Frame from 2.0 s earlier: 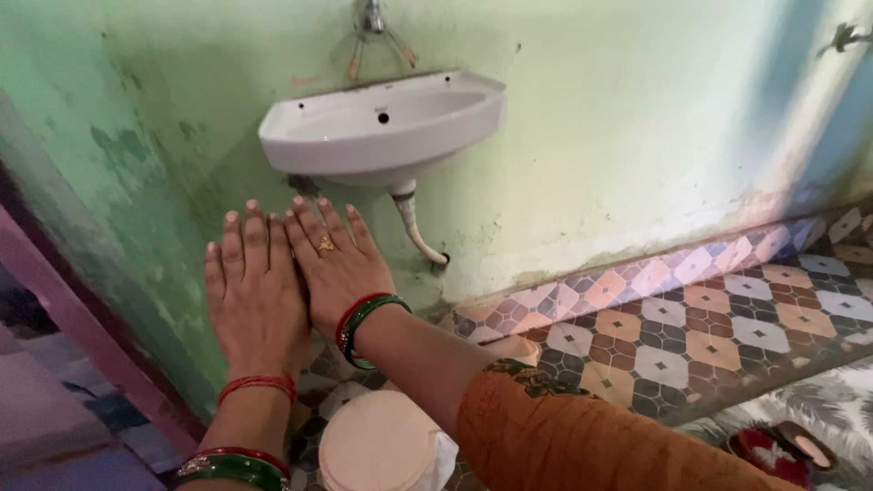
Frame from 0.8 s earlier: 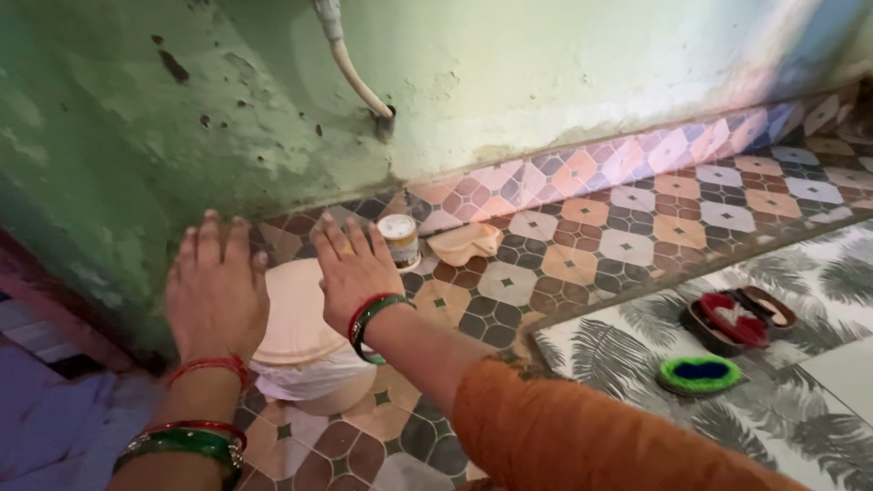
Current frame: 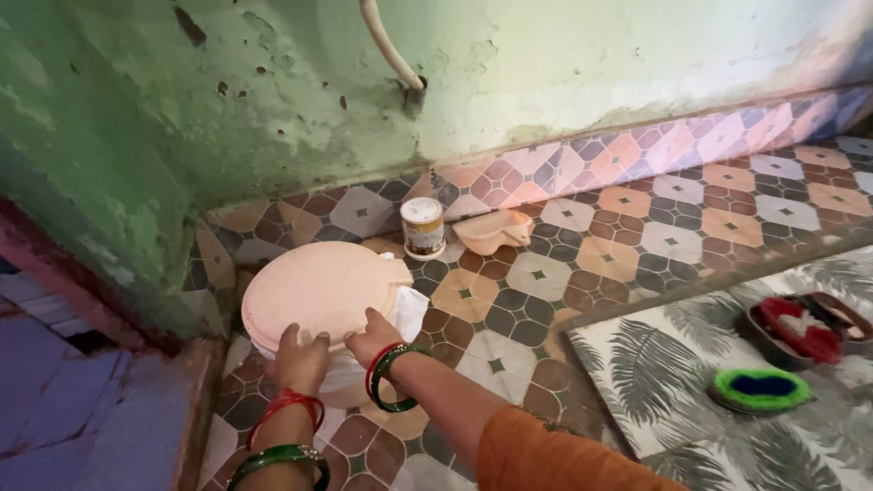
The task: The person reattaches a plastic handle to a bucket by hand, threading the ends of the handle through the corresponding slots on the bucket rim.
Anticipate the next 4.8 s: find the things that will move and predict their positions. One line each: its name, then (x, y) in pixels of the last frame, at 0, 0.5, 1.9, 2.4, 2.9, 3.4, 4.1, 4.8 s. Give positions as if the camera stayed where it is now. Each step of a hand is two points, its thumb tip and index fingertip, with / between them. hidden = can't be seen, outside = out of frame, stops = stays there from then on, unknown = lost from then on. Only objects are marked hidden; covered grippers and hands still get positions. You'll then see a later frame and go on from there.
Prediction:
peach lidded plastic bucket with handle and white liner: (331, 314) (337, 305) (311, 353) (325, 356) (321, 368) (313, 394) (327, 381) (323, 376)
left hand: (326, 333)/(292, 325) (313, 329)/(288, 327) (297, 412)/(301, 411) (264, 417)/(301, 411) (270, 406)/(281, 403) (231, 432)/(241, 429) (246, 423)/(250, 413) (248, 409)/(256, 410)
right hand: (347, 335)/(373, 309) (346, 331)/(367, 305) (347, 379)/(377, 332) (376, 362)/(410, 356) (385, 363)/(393, 381) (398, 381)/(393, 395) (402, 356)/(403, 351) (396, 332)/(403, 320)

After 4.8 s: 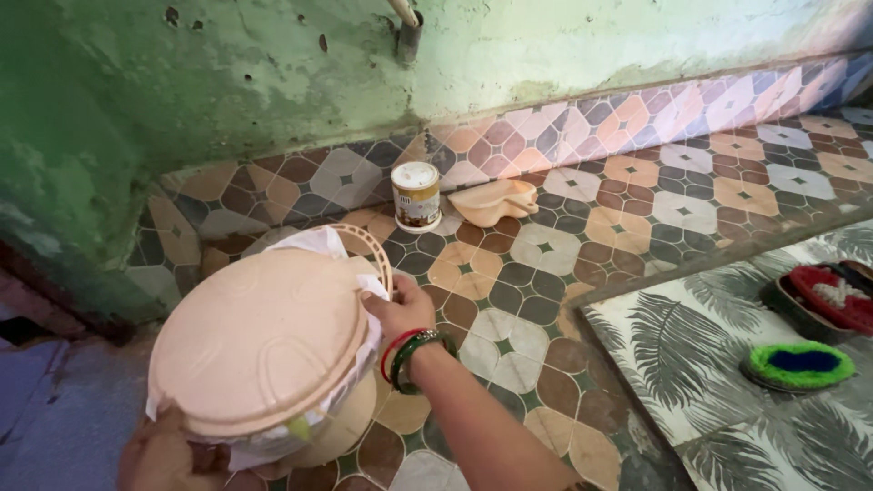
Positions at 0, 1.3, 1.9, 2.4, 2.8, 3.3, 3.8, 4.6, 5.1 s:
peach lidded plastic bucket with handle and white liner: (270, 355) (285, 377) (271, 363) (256, 343) (259, 360) (256, 352) (267, 338) (152, 293) outside
left hand: (174, 399)/(188, 399) (398, 393)/(404, 395) (384, 340)/(379, 333) (360, 309)/(352, 320) (381, 324)/(385, 319) (207, 362)/(128, 375) (203, 356)/(197, 362) (26, 322)/(31, 321) unknown
right hand: (363, 297)/(372, 282) (420, 325)/(412, 342) (384, 262)/(354, 287) (358, 339)/(349, 350) (371, 318)/(375, 331) (341, 319)/(408, 309) (335, 308)/(367, 278) (242, 109)/(284, 121) unknown

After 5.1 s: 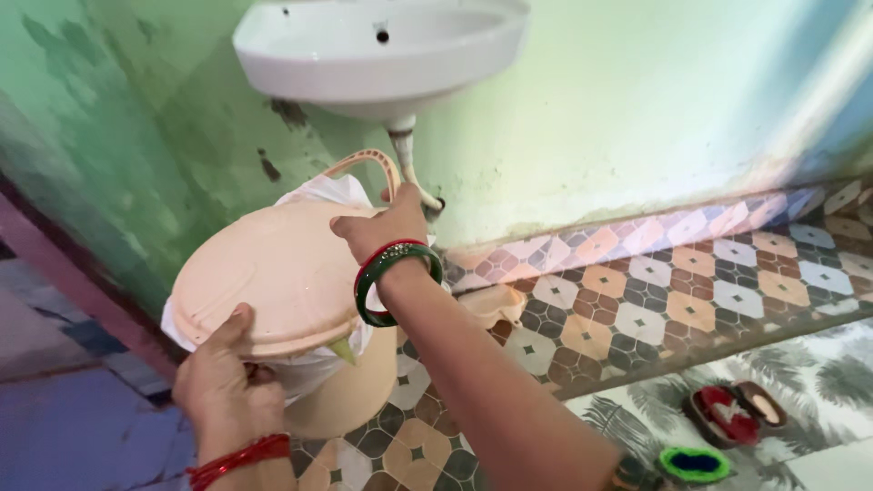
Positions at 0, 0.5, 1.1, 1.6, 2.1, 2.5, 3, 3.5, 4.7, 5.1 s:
peach lidded plastic bucket with handle and white liner: (289, 307) (266, 287) (142, 388) outside outside hidden hidden hidden hidden hidden
left hand: (243, 311)/(222, 312) (191, 251)/(167, 248) outside outside (215, 237)/(212, 244) (443, 117)/(350, 175) unknown
right hand: (335, 222)/(387, 195) (233, 71)/(303, 43) unknown

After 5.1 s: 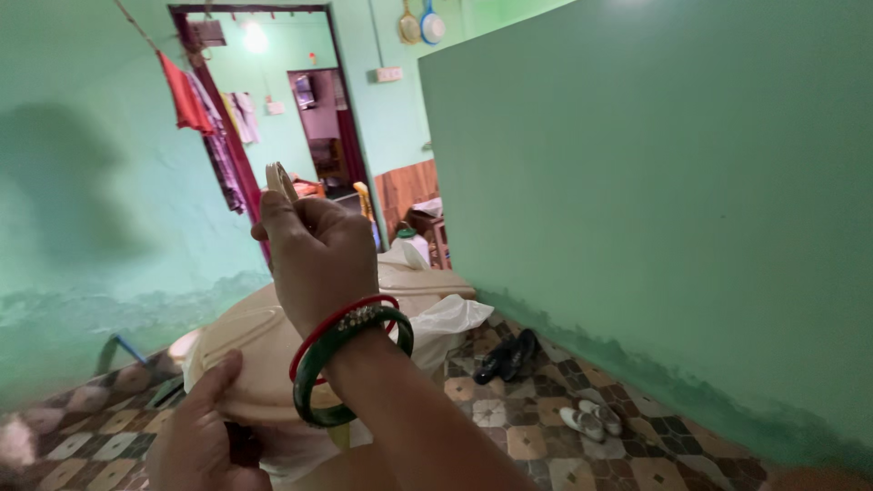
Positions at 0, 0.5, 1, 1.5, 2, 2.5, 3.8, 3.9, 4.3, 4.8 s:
peach lidded plastic bucket with handle and white liner: (327, 386) (341, 349) (322, 343) (366, 324) (385, 294) (392, 285) (367, 264) (370, 261) (375, 245) (385, 243)
left hand: (235, 351)/(243, 352) (230, 286)/(189, 291) (317, 215)/(311, 184) (331, 187)/(332, 183) (340, 172)/(334, 165) (352, 162)/(344, 157) (332, 163)/(327, 156) (334, 161)/(330, 154) (344, 152)/(339, 147) (354, 154)/(350, 148)
right hand: (267, 192)/(257, 237) (296, 179)/(291, 213) (313, 199)/(330, 219) (346, 182)/(371, 193) (370, 171)/(386, 168) (368, 153)/(387, 152) (338, 155)/(364, 162) (344, 157)/(368, 165) (351, 150)/(374, 154) (364, 151)/(382, 163)

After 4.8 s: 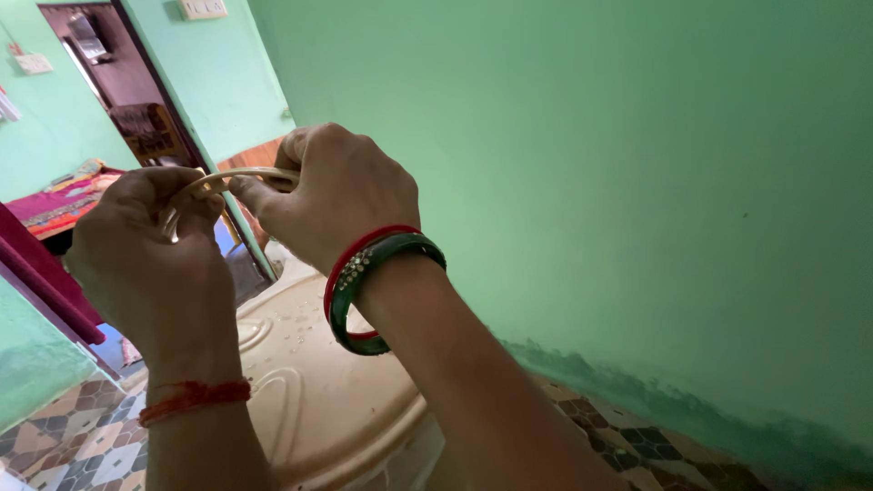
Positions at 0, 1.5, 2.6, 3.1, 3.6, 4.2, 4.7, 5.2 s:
peach lidded plastic bucket with handle and white liner: (334, 389) (358, 311) (264, 287) (240, 271) (228, 269) (224, 264) (226, 244) (233, 228)
left hand: (203, 186)/(188, 174) (271, 160)/(268, 149) (190, 173)/(184, 167) (176, 172)/(171, 167) (170, 180)/(166, 172) (167, 181)/(166, 175) (170, 162)/(166, 159) (180, 148)/(178, 142)
right hand: (233, 183)/(285, 199) (296, 149)/(322, 166) (198, 170)/(228, 172) (176, 168)/(214, 177) (166, 172)/(209, 182) (166, 175)/(204, 185) (172, 161)/(206, 172) (186, 146)/(214, 154)

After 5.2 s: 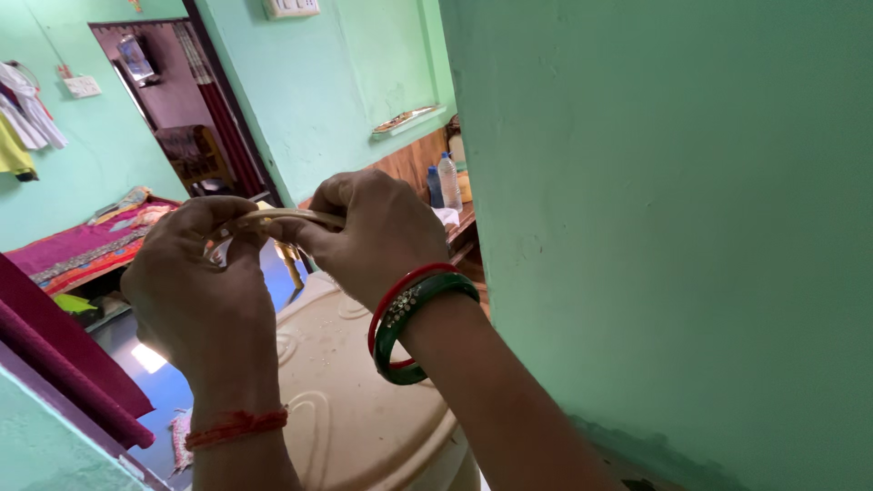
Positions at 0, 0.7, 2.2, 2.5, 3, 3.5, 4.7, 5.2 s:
peach lidded plastic bucket with handle and white liner: (360, 400) (278, 371) (256, 323) (258, 310) (248, 299) (225, 294) (243, 314) (234, 282)
left hand: (249, 222)/(245, 209) (193, 227)/(182, 216) (203, 217)/(191, 207) (203, 208)/(194, 198) (199, 204)/(189, 192) (180, 200)/(170, 188) (211, 219)/(222, 205) (197, 188)/(212, 181)
right hand: (267, 225)/(315, 230) (205, 234)/(243, 239) (206, 219)/(244, 229) (206, 209)/(237, 217) (201, 201)/(229, 206) (181, 202)/(206, 205) (202, 216)/(226, 218) (199, 190)/(223, 192)

